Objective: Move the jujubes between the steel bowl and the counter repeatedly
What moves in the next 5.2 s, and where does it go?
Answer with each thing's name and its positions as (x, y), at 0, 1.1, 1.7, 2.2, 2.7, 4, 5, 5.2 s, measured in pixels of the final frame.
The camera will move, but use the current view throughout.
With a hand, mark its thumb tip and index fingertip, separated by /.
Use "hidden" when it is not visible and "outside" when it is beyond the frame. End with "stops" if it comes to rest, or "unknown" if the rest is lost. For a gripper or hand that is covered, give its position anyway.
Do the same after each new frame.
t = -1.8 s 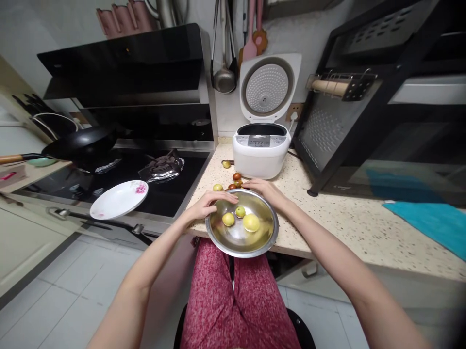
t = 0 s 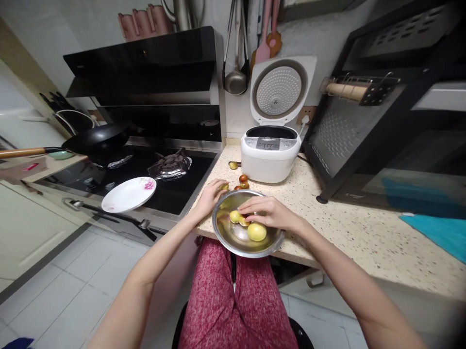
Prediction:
yellow-green jujube: (225, 187) (240, 209) (245, 211) stops
yellow jujube: (233, 166) (233, 166) (233, 166) (233, 166) hidden (240, 207) (232, 209) (232, 209)
left hand: (227, 190)/(231, 185) (235, 204)/(240, 200) (230, 192)/(235, 191) (218, 187)/(230, 183) (219, 188)/(229, 186) (223, 215)/(236, 214) (215, 221)/(231, 219) (216, 220)/(232, 220)
right hand: (245, 221)/(237, 217) (245, 222)/(242, 222) (252, 195)/(245, 192) (241, 174)/(233, 170) (227, 172)/(227, 166) (245, 210)/(232, 205) (254, 186)/(245, 178) (249, 191)/(239, 183)

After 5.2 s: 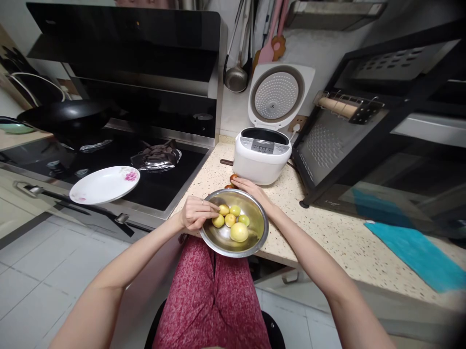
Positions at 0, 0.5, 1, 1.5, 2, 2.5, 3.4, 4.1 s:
mottled red-yellow jujube: hidden hidden (232, 195) (224, 228) stops
red-brown jujube: (228, 187) (228, 187) (228, 187) (228, 187) (228, 187) (228, 187) (237, 180) (230, 198)
left hand: (206, 219)/(221, 219) (204, 219)/(222, 216) (204, 218)/(221, 216) (203, 219)/(220, 216) (203, 219)/(219, 218) (198, 213)/(214, 215) (197, 206)/(215, 212) (201, 205)/(217, 211)
right hand: (240, 191)/(230, 182) (238, 190)/(232, 184) (239, 205)/(229, 195) (230, 232)/(216, 229) (231, 226)/(219, 221) (242, 189)/(234, 181) (240, 186)/(235, 177) (230, 202)/(222, 194)

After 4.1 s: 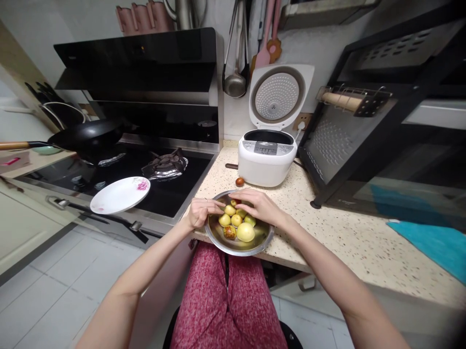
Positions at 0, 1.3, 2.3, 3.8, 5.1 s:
steel bowl: (240, 223) (240, 223) (249, 221) (267, 214) (267, 216)
dark red jujube: (240, 182) hidden (251, 210) (270, 204) (270, 204)
left hand: (206, 210)/(224, 215) (222, 251)/(235, 233) (243, 250)/(249, 240) (236, 208)/(240, 200) (238, 217)/(249, 216)
right hand: (236, 206)/(227, 198) (241, 186)/(235, 184) (253, 214)/(245, 205) (279, 197)/(267, 189) (270, 200)/(251, 196)

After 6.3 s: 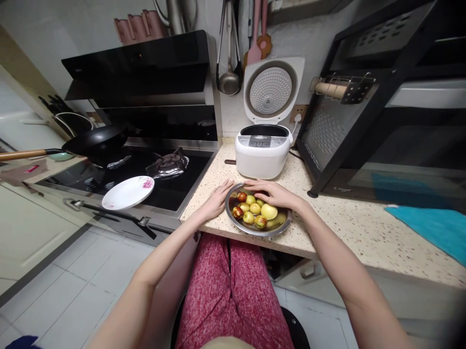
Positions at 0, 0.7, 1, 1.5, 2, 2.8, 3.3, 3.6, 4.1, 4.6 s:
steel bowl: (258, 208) (258, 209) (258, 209) (259, 209) (258, 208) (254, 208) (254, 206) (251, 200) (232, 196) (230, 192)
green jujube with brown spots: hidden (222, 191) (225, 189) (236, 202) (234, 202) (234, 202) (234, 202) (234, 202) hidden hidden
left hand: (233, 201)/(238, 186) (224, 192)/(230, 189) (224, 193)/(228, 186) (228, 200)/(238, 198) (228, 201)/(236, 202) (221, 199)/(233, 196) (212, 193)/(229, 188) (200, 183)/(218, 176) (213, 182)/(226, 178) (223, 188)/(230, 181)
right hand: (255, 196)/(242, 190) (257, 196)/(242, 190) (255, 196)/(242, 191) (255, 196)/(242, 191) (262, 182)/(253, 180) (267, 239)/(259, 228) (260, 235)/(257, 232) (260, 218)/(253, 218) (245, 200)/(242, 204) (237, 187)/(238, 194)

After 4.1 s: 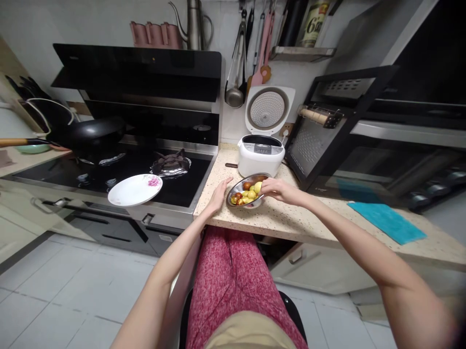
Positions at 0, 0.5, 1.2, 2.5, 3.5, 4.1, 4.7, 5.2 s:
steel bowl: (248, 192) (245, 189) (249, 187) (267, 190) (270, 208) stops
small yellow jujube: hidden hidden hidden hidden (239, 193) (247, 183) (265, 190) (286, 194)
left hand: (225, 181)/(234, 178) (234, 186)/(237, 181) (237, 189)/(237, 180) (243, 201)/(243, 187) (238, 198)/(239, 193) (237, 191)/(238, 185) (245, 205)/(252, 200) (243, 200)/(248, 198)
right hand: (260, 195)/(255, 199) (253, 184)/(252, 191) (255, 180)/(254, 185) (270, 181)/(269, 184) (279, 229)/(268, 228) (264, 203)/(252, 199) (255, 192)/(248, 191) (255, 196)/(248, 196)

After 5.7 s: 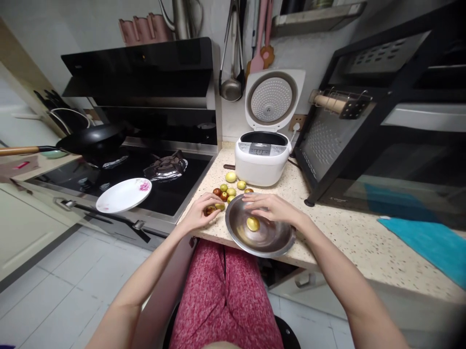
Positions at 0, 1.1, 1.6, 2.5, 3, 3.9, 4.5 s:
steel bowl: (259, 224) (259, 224) (257, 225) (247, 226) stops
red and yellow jujube: (217, 207) (232, 208) (239, 220) stops
yellow-brown jujube: (248, 191) (248, 191) (248, 191) (248, 190) (251, 190) (263, 229) (255, 227)
left hand: (220, 210)/(225, 207) (233, 216)/(235, 207) (234, 212)/(240, 209) (224, 216)/(237, 214) (221, 205)/(232, 202) (223, 209)/(229, 204) (221, 204)/(224, 200)
right hand: (252, 213)/(243, 211) (254, 221)/(244, 216) (253, 221)/(243, 215) (254, 193)/(246, 186) (254, 192)/(245, 187) (255, 215)/(242, 216) (255, 214)/(243, 217)

